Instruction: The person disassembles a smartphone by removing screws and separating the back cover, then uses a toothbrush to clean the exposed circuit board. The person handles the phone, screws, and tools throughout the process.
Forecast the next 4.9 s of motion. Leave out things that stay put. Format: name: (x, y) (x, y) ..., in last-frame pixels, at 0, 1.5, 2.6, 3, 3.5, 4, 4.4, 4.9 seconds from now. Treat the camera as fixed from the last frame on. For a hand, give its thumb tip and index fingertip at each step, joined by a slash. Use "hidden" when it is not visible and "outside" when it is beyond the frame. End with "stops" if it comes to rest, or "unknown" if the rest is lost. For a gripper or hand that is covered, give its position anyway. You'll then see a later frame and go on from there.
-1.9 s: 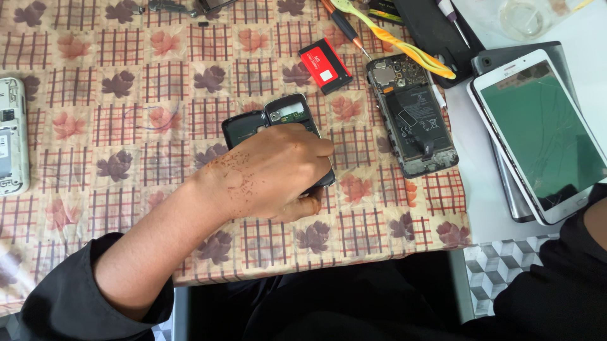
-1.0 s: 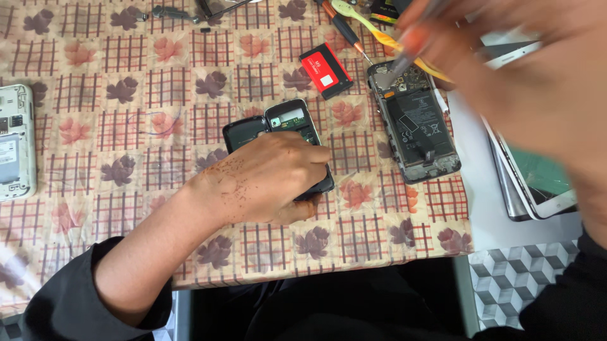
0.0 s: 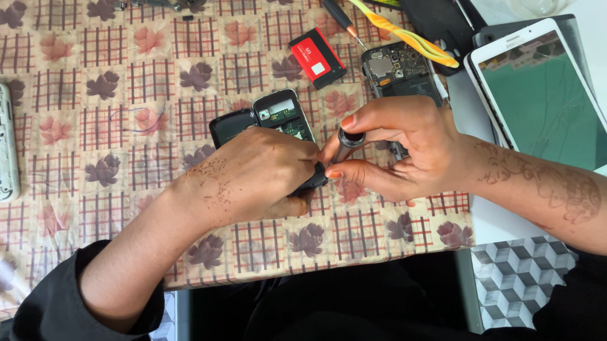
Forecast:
small black phone with exposed green circuit board: (287, 129) (289, 130) (288, 147) (288, 147) (288, 147) (287, 157) (289, 163) (286, 164)
black phone back cover: (232, 128) (232, 128) (232, 128) (249, 171) (237, 160) (233, 199) stops
silver precision screwdriver with black cap: (341, 154) (339, 146) (356, 111) (329, 130) (322, 138) (354, 106) (514, 70) (292, 56)
left hand: (296, 197)/(296, 180) (298, 204)/(299, 181) (262, 149)/(260, 150) (240, 158)/(242, 143) (205, 119)/(217, 106) (281, 148)/(268, 94) (288, 148)/(288, 101) (290, 142)/(290, 99)
right hand: (341, 168)/(351, 119) (346, 160)/(347, 128) (353, 123)/(396, 76) (331, 141)/(344, 106) (327, 151)/(335, 96) (356, 119)/(389, 57) (443, 76)/(452, 48) (295, 68)/(304, 2)

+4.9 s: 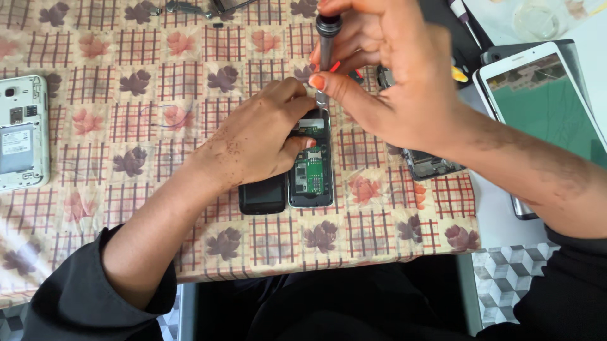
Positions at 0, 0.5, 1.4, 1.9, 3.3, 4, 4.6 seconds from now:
small black phone with exposed green circuit board: (310, 158) (313, 152) (313, 152) (316, 155) (314, 156) (326, 154) (323, 139)
silver precision screwdriver with black cap: (324, 62) (338, 57) (320, 142) (345, 87) (358, 83) (362, 94) (365, 102)
left hand: (309, 144)/(312, 104) (307, 135)/(309, 99) (300, 141)/(310, 98) (304, 136)/(310, 110) (299, 133)/(299, 123) (310, 210)/(304, 194) (305, 196)/(306, 176)
right hand: (324, 73)/(340, 16) (333, 65)/(361, 12) (323, 183)/(348, 187) (353, 90)/(360, 70) (365, 65)/(376, 42) (329, 117)/(344, 124) (332, 106)/(351, 86)

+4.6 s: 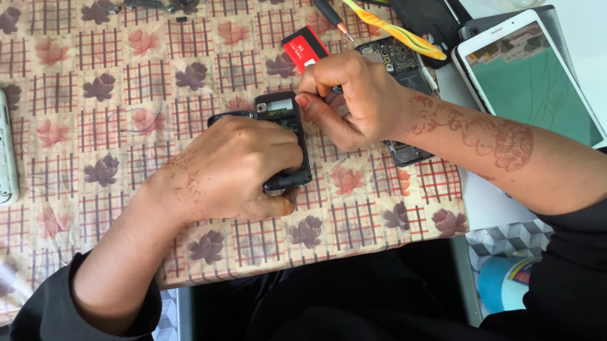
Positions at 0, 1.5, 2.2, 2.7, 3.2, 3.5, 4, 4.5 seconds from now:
small black phone with exposed green circuit board: (286, 134) (284, 123) (284, 124) (283, 123) (280, 124) (280, 127) (283, 148) (282, 148)
silver precision screwdriver with black cap: (334, 90) hidden (338, 212) (335, 214) (333, 116) (332, 51) (308, 41) (305, 44)
left hand: (283, 194)/(281, 173) (292, 182)/(287, 167) (292, 187)/(292, 162) (291, 192)/(287, 165) (296, 194)/(283, 167) (289, 193)/(278, 175) (303, 186)/(290, 157) (283, 136)/(279, 93)
right hand: (301, 97)/(316, 75) (307, 188)/(343, 180) (303, 195)/(332, 222) (304, 205)/(324, 224) (305, 198)/(332, 203) (330, 28)/(337, 17) (293, 57)/outside (293, 60)/outside

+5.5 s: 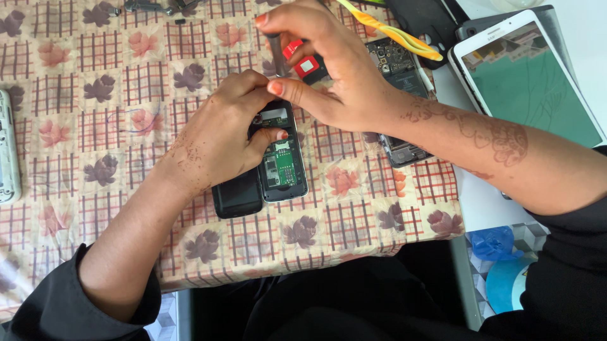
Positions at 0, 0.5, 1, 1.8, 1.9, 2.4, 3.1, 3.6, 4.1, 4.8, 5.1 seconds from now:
small black phone with exposed green circuit board: (280, 151) (280, 150) (280, 149) (285, 147) (284, 148) (271, 111) (268, 103) (273, 111) (280, 128) (284, 145) (284, 144)
silver precision screwdriver with black cap: (277, 59) (282, 63) (286, 57) (285, 48) (288, 49) (312, 56) (313, 53) (311, 51) (314, 42) (303, 37) (301, 38)
left hand: (283, 138)/(278, 95) (281, 138)/(277, 98) (274, 130)/(277, 99) (282, 136)/(273, 97) (281, 132)/(275, 94) (264, 103)/(255, 56) (256, 93)/(257, 82) (263, 94)/(258, 86) (273, 107)/(267, 106) (279, 125)/(278, 121) (281, 124)/(279, 122)
right hand: (276, 78)/(276, 24) (287, 71)/(287, 33) (287, 66)/(293, 23) (286, 58)/(288, 1) (293, 53)/(298, 9) (292, 67)/outside (294, 68)/(291, 10) (294, 68)/(294, 23) (307, 45)/(298, 8) (289, 47)/(317, 9) (287, 50)/(312, 9)

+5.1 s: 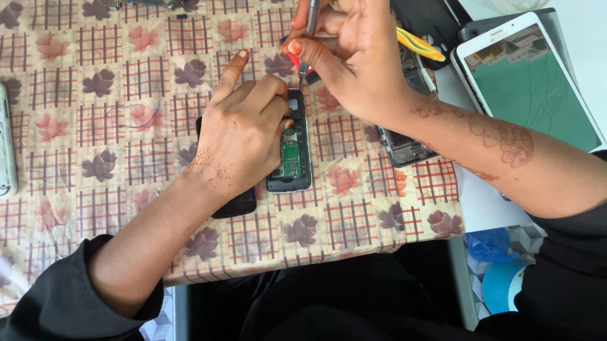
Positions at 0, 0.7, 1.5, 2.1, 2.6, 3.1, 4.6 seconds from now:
silver precision screwdriver with black cap: (309, 33) (299, 46) (295, 51) (301, 44) (293, 54) (303, 44) (293, 46)
left hand: (285, 121)/(283, 118) (282, 122)/(281, 120) (282, 121)/(282, 119) (283, 122)/(282, 120) (285, 122)/(282, 118) (285, 137)/(267, 88) (281, 149)/(263, 86)
right hand: (294, 46)/(322, 4) (304, 49)/(312, 14) (294, 75)/(299, 22) (296, 62)/(310, 18) (289, 81)/(296, 22) (298, 69)/(312, 15) (291, 66)/(298, 2)

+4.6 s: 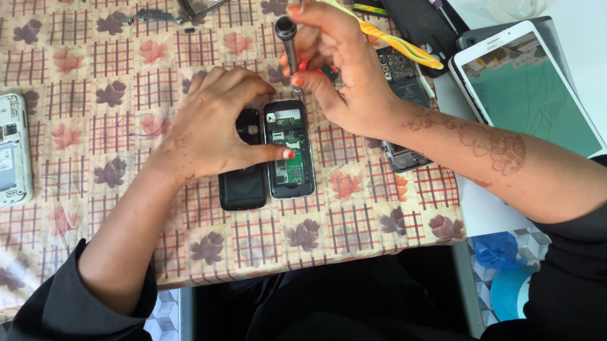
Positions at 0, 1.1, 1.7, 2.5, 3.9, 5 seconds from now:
small black phone with exposed green circuit board: (289, 149) (279, 142) (286, 145) (306, 156) (303, 160) (301, 162)
silver precision screwdriver with black cap: (291, 59) (311, 37) (304, 48) (269, 83) (276, 75) (274, 67)
left hand: (282, 156)/(265, 97) (283, 126)/(270, 81) (284, 128)/(270, 96) (291, 142)/(275, 112) (289, 166)/(278, 93) (225, 100)/(213, 53)
right hand: (290, 77)/(294, 18) (309, 48)/outside (304, 61)/(334, 0) (267, 103)/(263, 57) (272, 99)/(268, 41) (276, 91)/(271, 33)

